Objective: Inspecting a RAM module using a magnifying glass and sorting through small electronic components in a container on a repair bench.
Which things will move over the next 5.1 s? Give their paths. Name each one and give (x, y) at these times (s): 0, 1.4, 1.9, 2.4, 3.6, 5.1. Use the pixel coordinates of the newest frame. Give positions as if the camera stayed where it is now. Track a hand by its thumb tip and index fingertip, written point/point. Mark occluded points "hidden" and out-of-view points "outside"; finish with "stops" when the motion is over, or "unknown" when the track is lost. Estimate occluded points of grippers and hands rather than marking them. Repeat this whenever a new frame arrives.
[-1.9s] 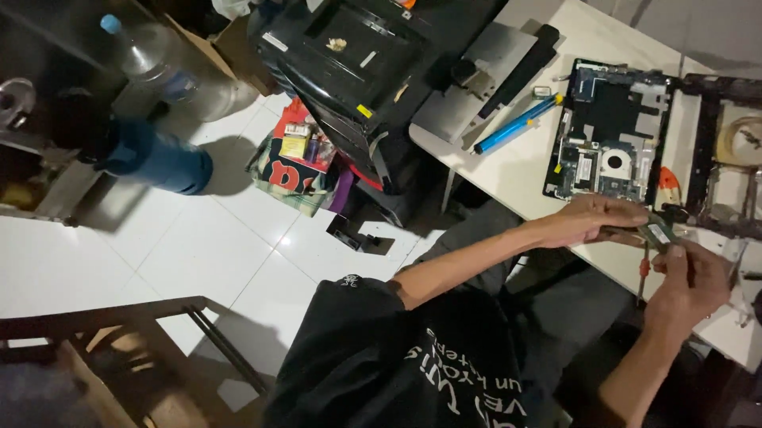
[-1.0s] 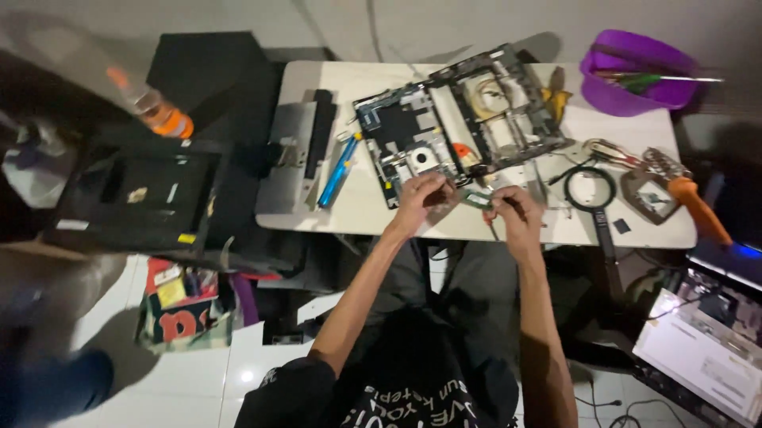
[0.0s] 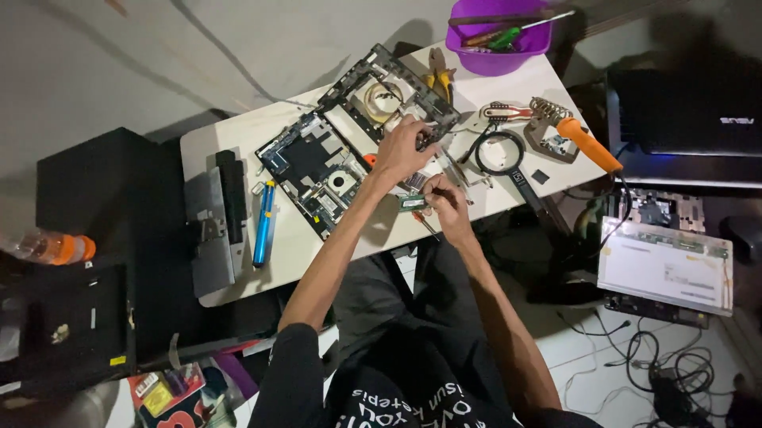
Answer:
green RAM module: (412, 202) (411, 210) (413, 210) (411, 213) (410, 220) (418, 258)
black hinged laptop frame: (391, 101) (364, 90) (389, 105) (377, 114) stops
red and white utility knife: (506, 113) (506, 113) (506, 113) (506, 113) (499, 88) (478, 99)
left hand: (438, 146)/(429, 135) (415, 155)/(406, 140) (434, 157)/(425, 145) (475, 111)/(470, 99) (487, 103)/(482, 84) (411, 376)/(402, 378)
right hand: (426, 197)/(424, 194) (425, 199)/(426, 200) (426, 198)/(427, 199) (426, 200)/(422, 201) (425, 206)/(421, 205) (438, 257)/(438, 254)

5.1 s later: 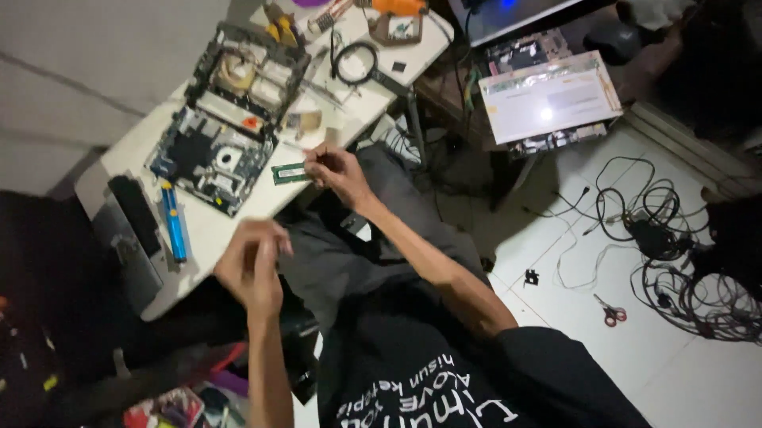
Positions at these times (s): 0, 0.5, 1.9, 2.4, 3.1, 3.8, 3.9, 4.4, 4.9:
green RAM module: (289, 174) (300, 266) (319, 277) (325, 266) (313, 245) (308, 204) (309, 195) hidden hidden
left hand: (268, 242)/(280, 257) (306, 276)/(310, 281) (321, 284)/(323, 285) (324, 273)/(324, 275) (237, 243)/(237, 248) (241, 211)/(194, 176) (242, 211)/(194, 176) (238, 212)/(194, 176) (261, 190)/(228, 165)
right hand: (306, 166)/(308, 164) (315, 264)/(315, 258) (331, 253)/(338, 260) (321, 269)/(327, 264) (307, 242)/(314, 241) (310, 201)/(305, 203) (311, 193)/(304, 194) (290, 140)/(292, 145) (287, 124)/(287, 130)

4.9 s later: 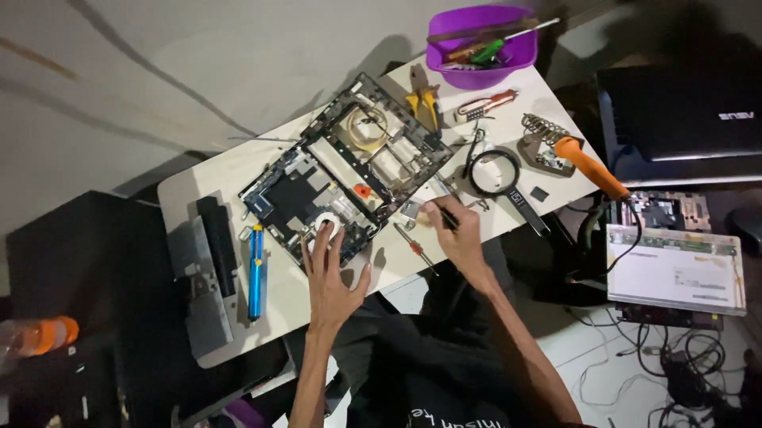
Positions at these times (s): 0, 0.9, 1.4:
left hand: (369, 263)/(345, 228) (370, 262)/(354, 230) (400, 272)/(399, 248)
right hand: (427, 205)/(424, 210) (419, 220)/(424, 223) (419, 247)/(404, 235)

